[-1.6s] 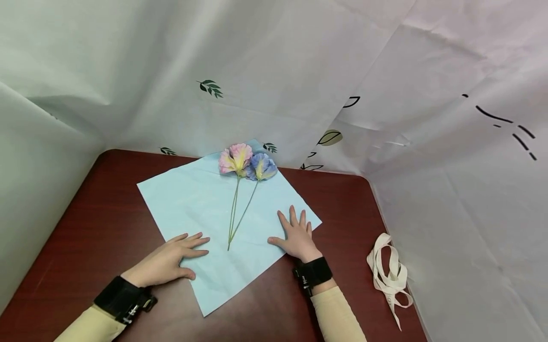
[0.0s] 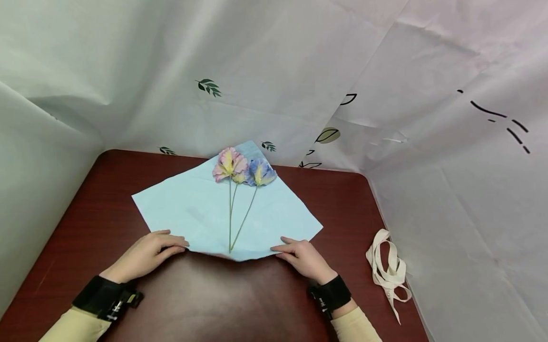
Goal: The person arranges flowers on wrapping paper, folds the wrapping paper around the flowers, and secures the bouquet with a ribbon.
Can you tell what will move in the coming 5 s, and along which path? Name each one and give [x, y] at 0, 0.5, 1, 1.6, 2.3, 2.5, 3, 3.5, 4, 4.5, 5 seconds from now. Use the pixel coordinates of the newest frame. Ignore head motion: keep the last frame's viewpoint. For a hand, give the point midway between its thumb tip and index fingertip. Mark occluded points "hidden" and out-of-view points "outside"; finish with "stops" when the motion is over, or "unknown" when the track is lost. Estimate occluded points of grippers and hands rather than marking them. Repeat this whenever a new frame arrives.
left hand: [183, 251] [180, 242] [183, 231] [205, 219] [179, 224] [181, 224] [236, 255] [238, 256] [233, 255] [191, 256] [170, 254]
right hand: [275, 256] [280, 258] [280, 254] [282, 253] [285, 264] [287, 264] [287, 263] [276, 250] [238, 259] [246, 260] [259, 260]

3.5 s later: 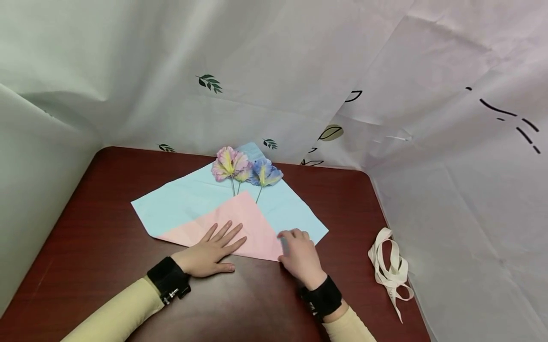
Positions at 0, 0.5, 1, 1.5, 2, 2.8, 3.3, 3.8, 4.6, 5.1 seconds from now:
light blue and pink wrapping paper: [231, 212] [231, 212] [231, 211] [229, 212] [229, 212] [228, 212] [230, 211] [231, 210] [258, 206] [257, 207]
left hand: [240, 256] [234, 255] [191, 256] [170, 255] [166, 254] [162, 249] [174, 249] [186, 245] [245, 231] [220, 231]
right hand: [278, 250] [240, 260] [248, 261] [262, 260] [265, 255] [261, 252] [234, 253] unknown

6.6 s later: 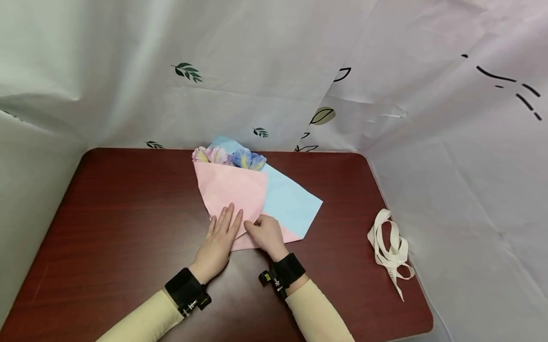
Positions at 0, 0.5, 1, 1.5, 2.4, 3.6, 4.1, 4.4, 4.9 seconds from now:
left hand: [231, 228] [228, 237] [215, 209] [210, 200] [201, 191] [250, 230] [249, 228] [247, 228] [219, 206]
right hand: [249, 230] [252, 231] [253, 229] [253, 229] [253, 231] [263, 208] [234, 243] [237, 246] [223, 254]

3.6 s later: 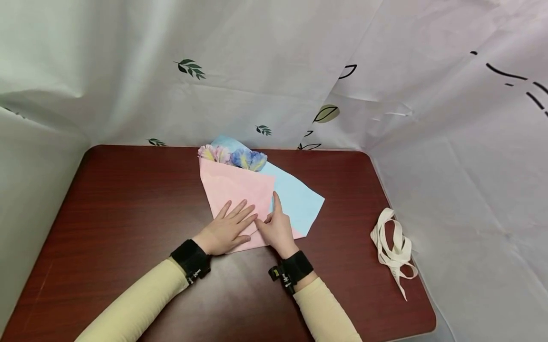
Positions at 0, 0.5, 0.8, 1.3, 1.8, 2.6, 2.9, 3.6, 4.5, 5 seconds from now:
left hand: [253, 229] [251, 227] [249, 227] [222, 204] [217, 191] [216, 186] [236, 222] [241, 235] stops
right hand: [265, 207] [237, 242] [240, 245] [226, 253] [222, 260] [224, 257] [233, 250] [264, 230] [250, 199] [245, 213]

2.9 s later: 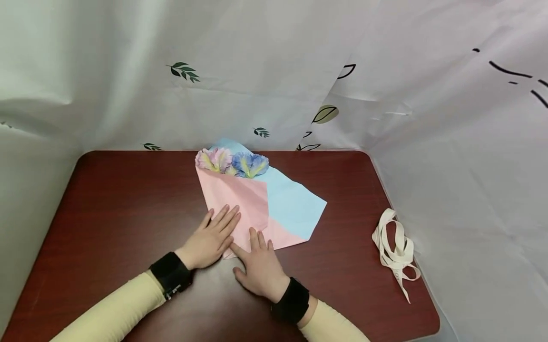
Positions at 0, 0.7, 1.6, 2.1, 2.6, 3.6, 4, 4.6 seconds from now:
left hand: [234, 228] [240, 240] [239, 243] [239, 244] [236, 240] [228, 222] [238, 246] [256, 227]
right hand: [231, 256] [264, 234] [249, 203] [243, 218] [245, 243] unknown

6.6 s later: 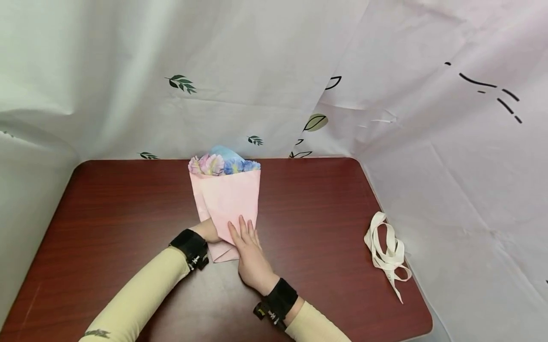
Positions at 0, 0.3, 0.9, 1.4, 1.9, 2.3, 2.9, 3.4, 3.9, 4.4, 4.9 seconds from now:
light blue and pink wrapping paper: [228, 205] [226, 206] [219, 207] [211, 208] [206, 210] [204, 210] [205, 212] [222, 216] [225, 216] stops
right hand: [238, 241] [233, 246] [234, 243] [233, 245] [230, 248] [229, 247] [230, 252] [230, 246] [236, 249] [242, 246] [259, 210]

